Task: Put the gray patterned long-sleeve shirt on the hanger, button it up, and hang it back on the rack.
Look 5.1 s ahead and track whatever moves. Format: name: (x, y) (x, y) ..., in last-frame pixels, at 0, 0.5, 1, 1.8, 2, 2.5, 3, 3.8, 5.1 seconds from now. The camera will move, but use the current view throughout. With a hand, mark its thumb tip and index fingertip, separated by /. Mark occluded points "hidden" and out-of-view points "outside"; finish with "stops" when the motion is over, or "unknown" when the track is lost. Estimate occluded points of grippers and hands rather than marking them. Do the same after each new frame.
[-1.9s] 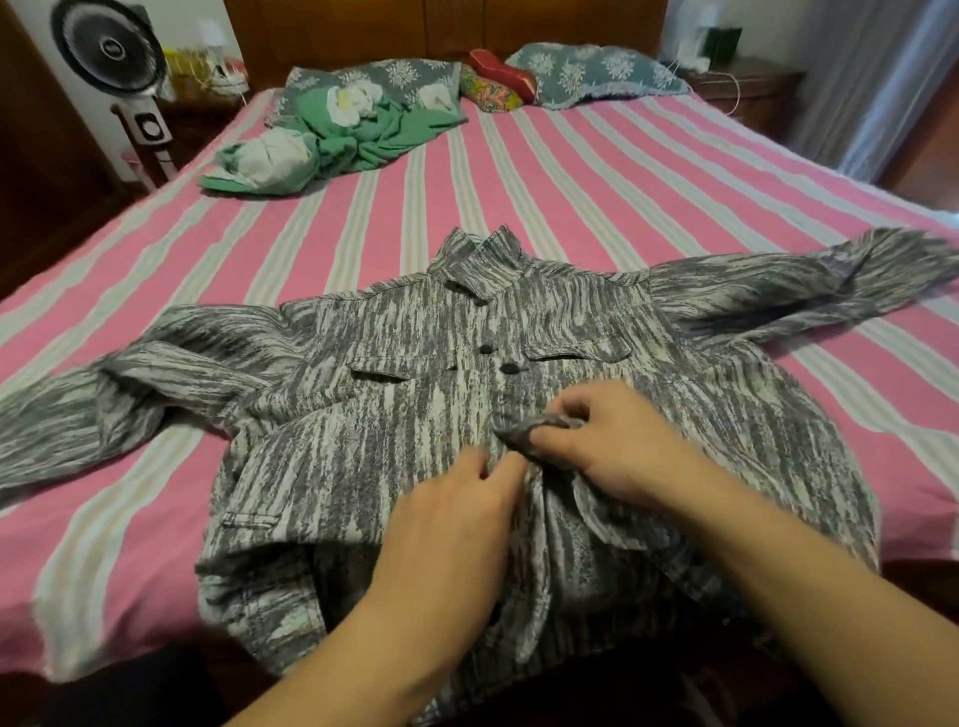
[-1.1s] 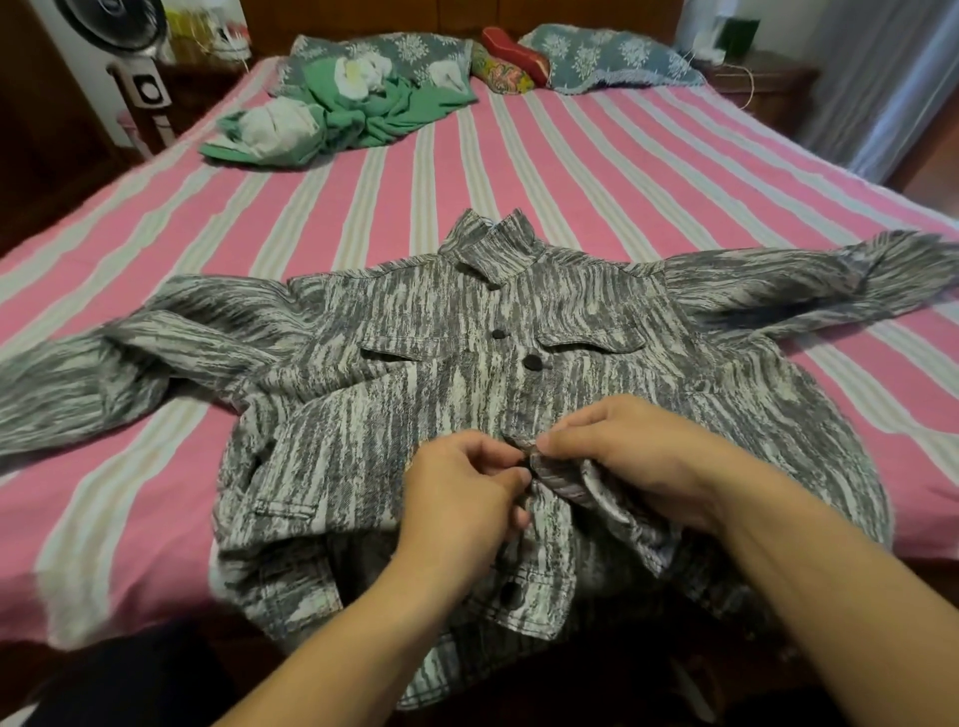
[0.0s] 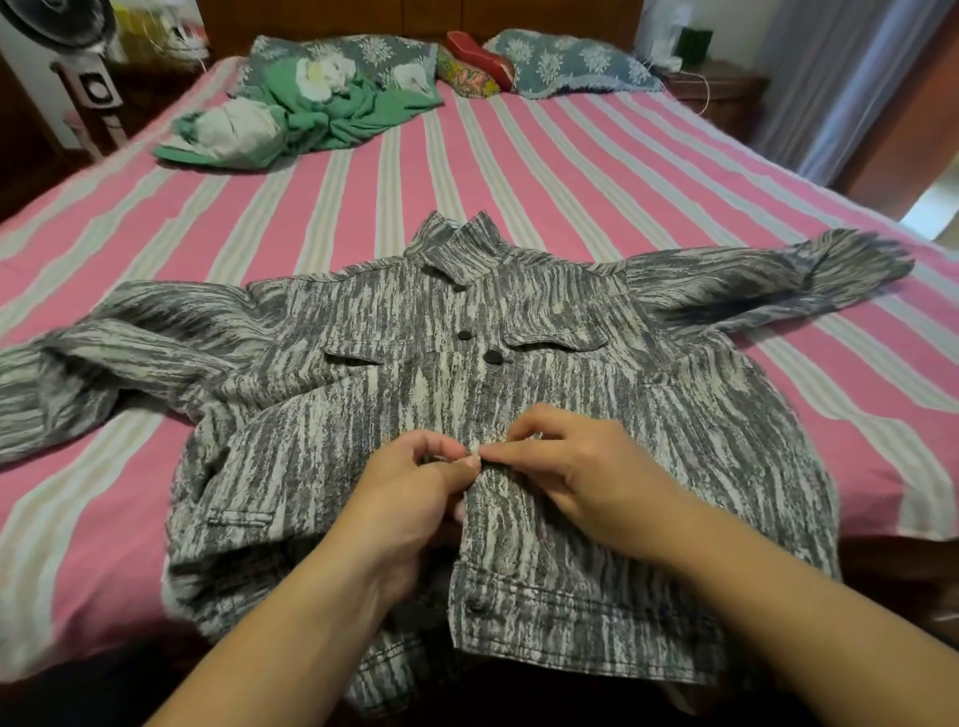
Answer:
gray patterned long-sleeve shirt: (482, 399) (475, 398) (473, 403) (470, 407) (470, 407) (469, 405) (474, 402) (473, 402) (468, 424)
left hand: (478, 463)/(473, 458) (482, 497)/(467, 465) (482, 503)/(463, 475) (483, 492)/(459, 477) (484, 487)/(461, 476) (483, 480)/(465, 461) (486, 479)/(471, 459) (491, 473)/(471, 452) (272, 593)/(284, 439)
right hand: (511, 462)/(473, 441) (501, 462)/(474, 451) (496, 451)/(510, 448) (495, 452)/(503, 453) (491, 457)/(518, 460) (487, 460)/(518, 466) (502, 448)/(506, 450) (496, 486)/(481, 464) (572, 571)/(511, 478)

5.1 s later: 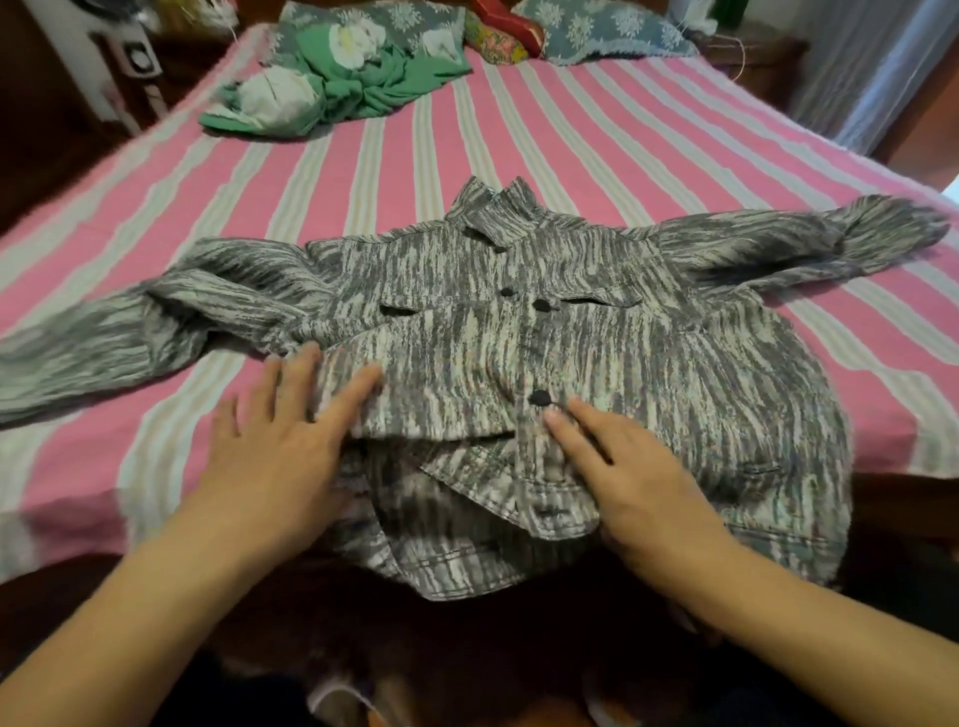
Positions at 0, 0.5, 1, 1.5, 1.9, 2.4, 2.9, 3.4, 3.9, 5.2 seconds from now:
gray patterned long-sleeve shirt: (524, 360) (511, 260) (519, 327) (532, 344) (528, 345) (529, 351) (533, 340) outside (520, 275) (527, 281)
left hand: (360, 494)/(370, 366) (275, 144)/(314, 122) (440, 531)/(390, 489) (329, 470)/(360, 448) (305, 473)/(343, 467) (346, 549)/(370, 531) (325, 410)/(395, 369) outside (381, 365)/(333, 377) (520, 431)/(540, 402)
right hand: (611, 492)/(561, 408) (718, 151)/(701, 114) (638, 390)/(654, 287) (826, 498)/(802, 390) (833, 513)/(849, 449) (850, 491)/(851, 487) (783, 393)/(771, 307) outside (800, 335)/(788, 303) (588, 370)/(614, 371)

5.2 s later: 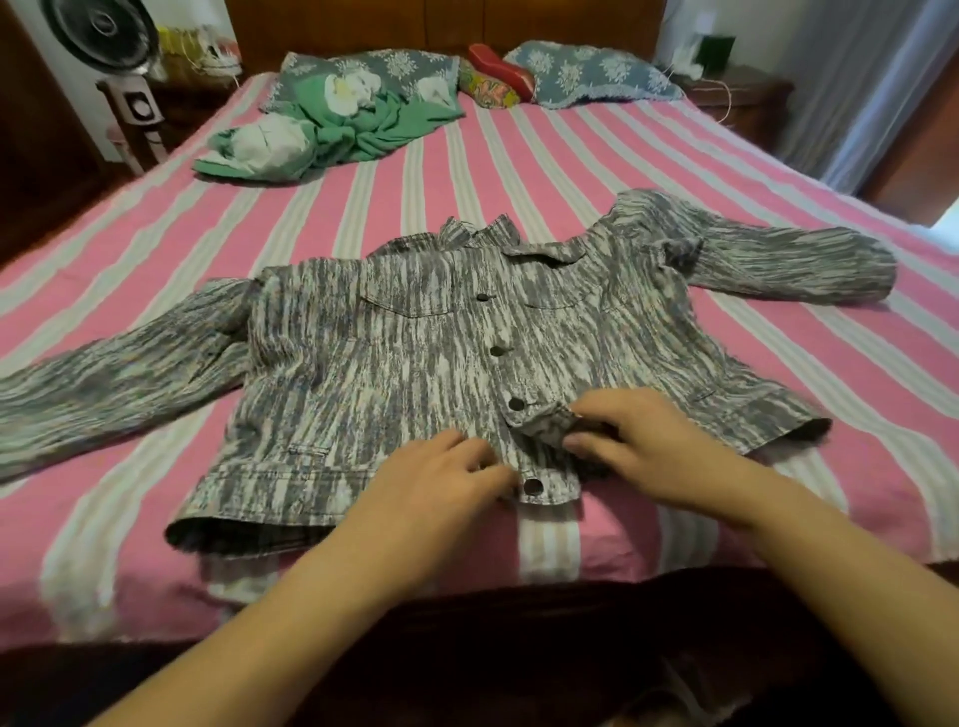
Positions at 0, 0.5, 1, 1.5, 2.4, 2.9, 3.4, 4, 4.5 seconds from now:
gray patterned long-sleeve shirt: (494, 345) (486, 361) (480, 366) (481, 368) (474, 368) stops
left hand: (489, 506)/(509, 475) (479, 483)/(484, 468) (517, 496)/(509, 467) (521, 483)/(506, 480) (503, 486)/(500, 478) (491, 480)/(490, 488) (485, 491)/(476, 487) (477, 494)/(471, 484) (502, 484)/(479, 487)
right hand: (559, 442)/(587, 444) (511, 457)/(536, 465) (496, 464)/(514, 476) (502, 470)/(522, 470) (513, 495)/(512, 492) (498, 528)/(491, 504) (510, 492)/(488, 486) (497, 474)/(496, 461) (501, 474)/(511, 468)

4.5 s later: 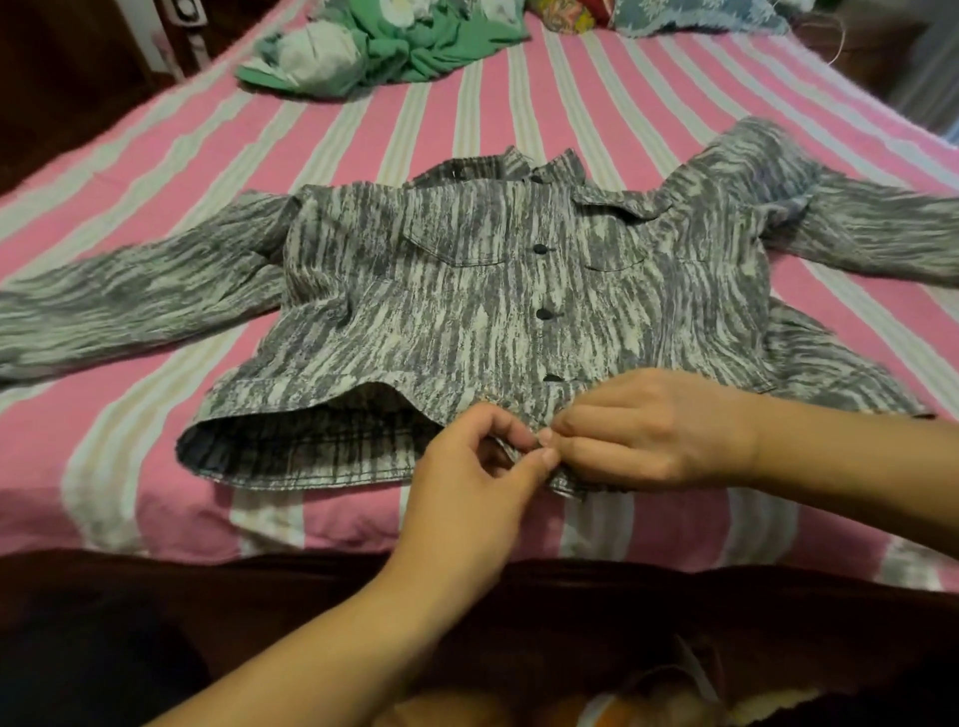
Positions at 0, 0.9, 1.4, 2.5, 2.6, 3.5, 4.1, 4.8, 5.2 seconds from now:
gray patterned long-sleeve shirt: (536, 309) (535, 307) (543, 304) (572, 364) (575, 356) (560, 362) stops
left hand: (558, 447)/(532, 448) (510, 432)/(523, 397) (361, 451)/(379, 378) (452, 304)/(446, 296) (452, 284)/(434, 302) (473, 307)/(466, 303) (462, 312)/(465, 308) (461, 289)/(465, 300) (448, 303)/(439, 294)
right hand: (557, 436)/(568, 431) (555, 456)/(551, 426) (843, 450)/(812, 414) (461, 315)/(475, 313) (470, 298)/(478, 307) (474, 286)/(483, 301) (489, 303)/(480, 297) (494, 310)/(476, 296) (475, 306)/(474, 303)

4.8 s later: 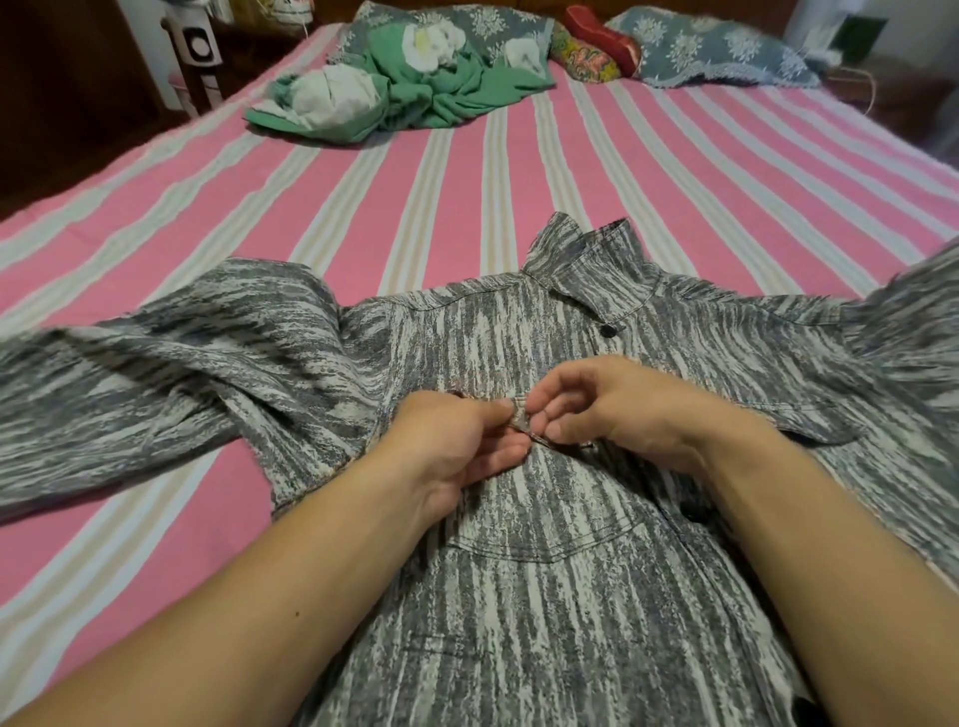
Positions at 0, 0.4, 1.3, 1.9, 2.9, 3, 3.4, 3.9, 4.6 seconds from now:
gray patterned long-sleeve shirt: (656, 522) (651, 522) (639, 530) (615, 554) (667, 510) (670, 513) (668, 516) (675, 515) (676, 518)
left hand: (512, 406)/(515, 419) (494, 425)/(480, 409) (490, 419)/(486, 403) (475, 440)/(508, 428) (787, 410)/(767, 418) (764, 387)/(748, 413) (782, 406)/(783, 416) (795, 416)/(787, 435) (774, 410)/(786, 423)
right hand: (556, 437)/(530, 415) (528, 429)/(528, 424) (519, 416)/(519, 425) (523, 434)/(539, 456) (782, 414)/(785, 417) (813, 373)/(821, 373) (777, 440)/(775, 432) (793, 408)/(795, 422) (804, 415)/(803, 420)

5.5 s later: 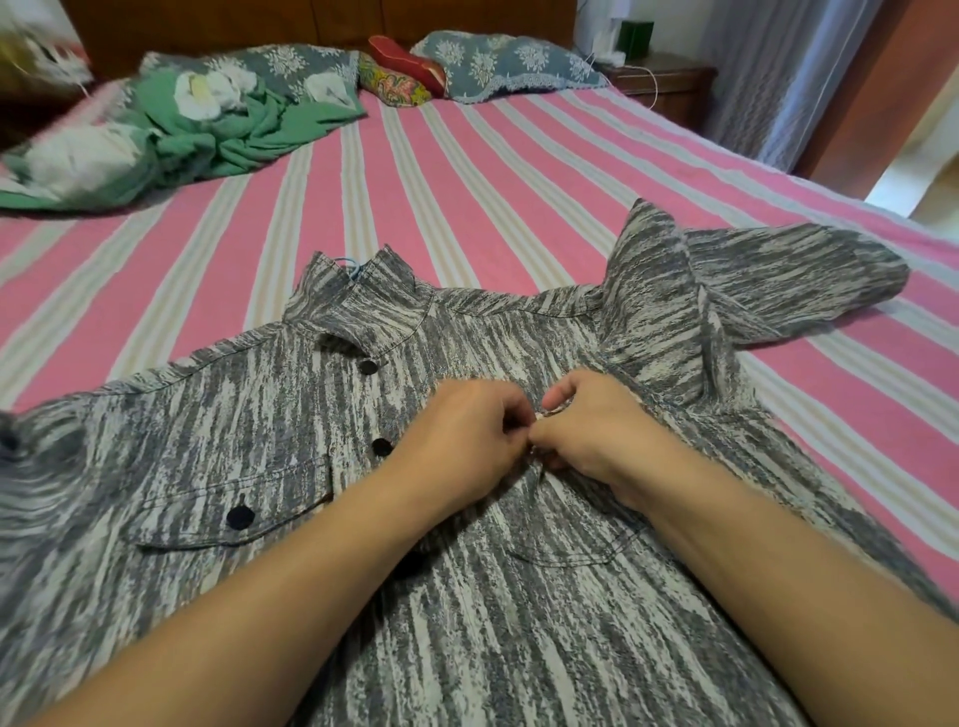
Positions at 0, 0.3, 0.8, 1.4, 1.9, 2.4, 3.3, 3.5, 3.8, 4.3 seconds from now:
gray patterned long-sleeve shirt: (435, 567) (436, 566) (437, 563) (429, 563) (384, 465) (392, 455) (378, 701) (368, 696) (360, 709) (394, 683)
light blue clothes hanger: (354, 271) (354, 271) (354, 271) (354, 271) (337, 262) (322, 202) (377, 490) (364, 499) (381, 505) (379, 478)
left hand: (529, 426)/(535, 427) (530, 424)/(521, 431) (543, 427)/(518, 438) (545, 444)/(547, 436) (301, 249)/(295, 229) (304, 224)/(293, 203) (168, 527)/(209, 473) (164, 493)/(216, 448) (173, 478)/(186, 521) (183, 422)/(248, 434)
right hand: (531, 438)/(541, 406) (557, 441)/(549, 405) (542, 427)/(540, 399) (547, 431)/(565, 413) (352, 232)/(409, 242) (426, 245)/(435, 251) (547, 437)/(496, 378) (473, 400)/(471, 427) (481, 379)/(482, 390) (526, 394)/(514, 405)

